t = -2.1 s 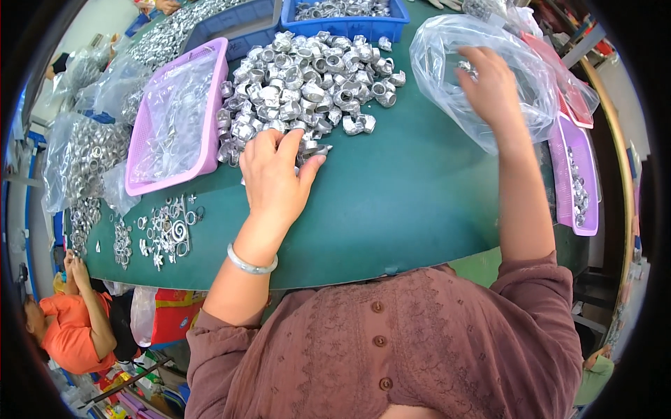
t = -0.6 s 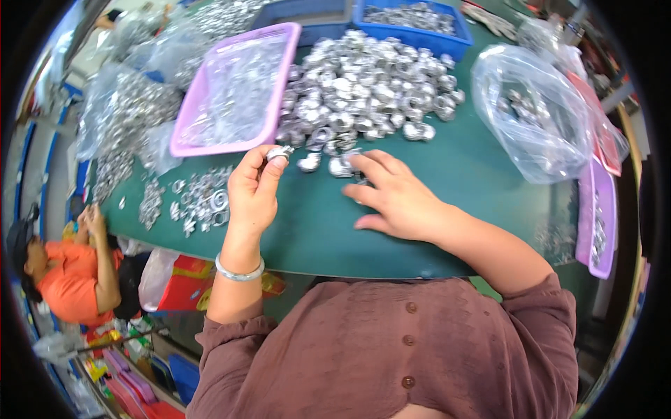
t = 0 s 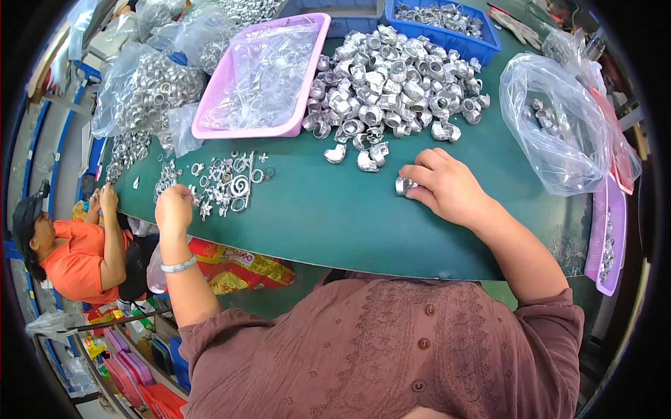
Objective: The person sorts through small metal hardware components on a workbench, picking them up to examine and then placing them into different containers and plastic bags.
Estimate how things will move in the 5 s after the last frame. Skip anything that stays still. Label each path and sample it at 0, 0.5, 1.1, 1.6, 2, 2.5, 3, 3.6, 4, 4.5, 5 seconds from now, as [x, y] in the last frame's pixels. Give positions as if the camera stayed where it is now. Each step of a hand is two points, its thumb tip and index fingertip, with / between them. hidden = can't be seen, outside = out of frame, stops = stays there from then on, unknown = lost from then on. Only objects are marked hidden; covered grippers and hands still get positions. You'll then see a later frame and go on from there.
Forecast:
chunky silver ring: [405, 185] [411, 180] [429, 168] [439, 174] [439, 177] [438, 175] [436, 177] [441, 179] [442, 185] [441, 187] [435, 174]
chunky silver ring: hidden hidden [454, 178] [458, 186] [459, 178] [457, 175] [456, 176] [460, 177] [458, 191] [459, 193] [462, 187]
left hand: [188, 196]/[187, 193] [277, 175]/[273, 152] [430, 175]/[432, 157] [444, 185]/[440, 161] [444, 195]/[441, 167] [445, 192]/[441, 162] [441, 196]/[441, 163] [441, 198]/[444, 163] [444, 204]/[446, 171] [443, 205]/[447, 173] [436, 189]/[441, 157]
right hand: [413, 192]/[408, 175] [418, 193]/[414, 173] [445, 194]/[455, 161] [451, 197]/[462, 162] [457, 196]/[459, 163] [455, 193]/[458, 154] [456, 194]/[458, 158] [460, 179]/[449, 167] [456, 176]/[450, 174] [454, 177]/[451, 177] [459, 181]/[452, 174]

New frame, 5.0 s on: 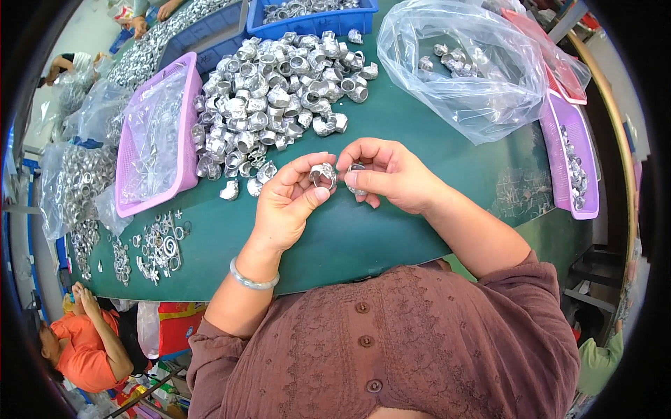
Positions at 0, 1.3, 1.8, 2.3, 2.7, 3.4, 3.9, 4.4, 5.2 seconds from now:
chunky silver ring: [356, 179] [342, 172] [344, 171] [343, 176] [346, 179] [342, 176] [343, 181] [344, 182] [343, 173]
left hand: [329, 192]/[326, 155] [326, 184]/[321, 161] [322, 187]/[321, 156] [310, 172]/[329, 169] [305, 167]/[327, 178] [302, 166]/[328, 178] [300, 166]/[327, 178] [300, 167]/[327, 180] [303, 176]/[317, 160]
right hand: [349, 175]/[342, 169] [352, 189]/[331, 158] [355, 188]/[333, 154] [351, 171]/[337, 168] [353, 161]/[336, 173] [350, 158]/[340, 175] [350, 159]/[337, 175] [350, 161]/[338, 175] [352, 180]/[334, 147]

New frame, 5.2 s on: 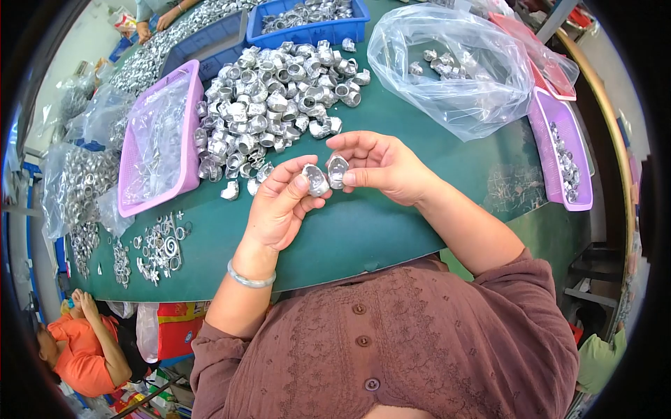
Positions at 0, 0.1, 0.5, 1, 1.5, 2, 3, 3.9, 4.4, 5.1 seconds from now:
chunky silver ring: [315, 180] [317, 182] [316, 181] [320, 180] [316, 179] [354, 210] [405, 278] [429, 235] hidden hidden
chunky silver ring: [338, 171] [337, 172] [336, 173] [338, 172] [361, 128] hidden hidden hidden hidden hidden
left hand: [301, 175]/[314, 160] [306, 180]/[312, 158] [320, 191]/[316, 159] [325, 190]/[320, 163] [326, 191]/[316, 171] [357, 220]/[353, 191] [400, 286]/[413, 252] [370, 256]/[377, 223] [311, 212]/[307, 193] [313, 113]/[306, 94]
right hand: [347, 177]/[329, 147] [347, 181]/[329, 143] [347, 182]/[330, 149] [348, 179]/[332, 152] [370, 138]/[359, 111] [356, 213]/[343, 200] [406, 298]/[395, 272] [429, 244]/[421, 228] [476, 49]/[473, 37] [348, 140]/[343, 121]

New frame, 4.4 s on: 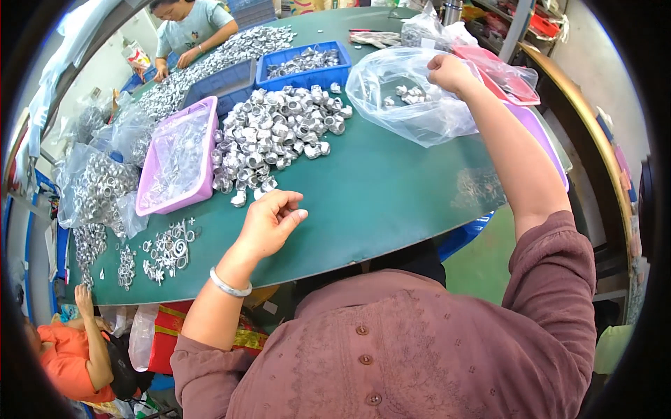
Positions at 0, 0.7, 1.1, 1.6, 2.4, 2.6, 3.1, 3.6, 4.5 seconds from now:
chunky silver ring: hidden hidden [320, 154] [326, 158] [322, 166] stops
chunky silver ring: [324, 148] [327, 147] [341, 144] [342, 150] [336, 154] [337, 151] [338, 158] [336, 160] [337, 164]
left hand: [303, 214]/[300, 199] [305, 140]/[299, 124] [320, 160]/[317, 147] [330, 172]/[317, 158] [326, 179]/[321, 152] [325, 173]/[324, 154] [311, 163]/[326, 162] stops
right hand: [429, 75]/[427, 67] [333, 161]/[329, 147] [347, 158]/[335, 143] [340, 165]/[335, 152] [338, 171]/[327, 149] [344, 164]/[331, 149] [344, 154]/[330, 160] [346, 150]/[333, 164] [343, 155]/[335, 169]

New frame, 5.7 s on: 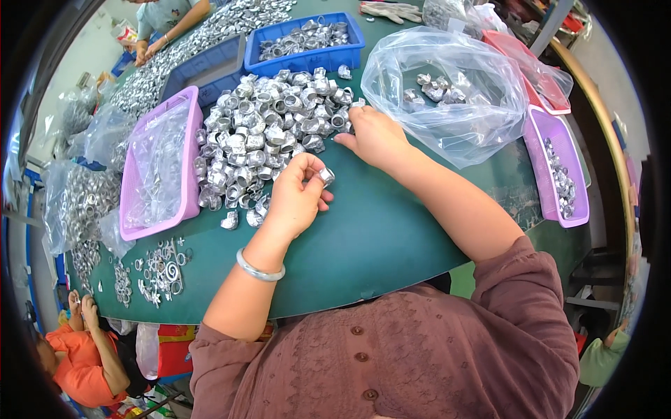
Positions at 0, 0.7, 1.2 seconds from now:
chunky silver ring: [325, 177] [324, 191] [330, 187]
left hand: [322, 175]/[322, 170] [325, 190]/[322, 163] [327, 184]/[338, 178]
right hand: [347, 135]/[355, 123] [343, 195]/[337, 166] [348, 185]/[335, 169]

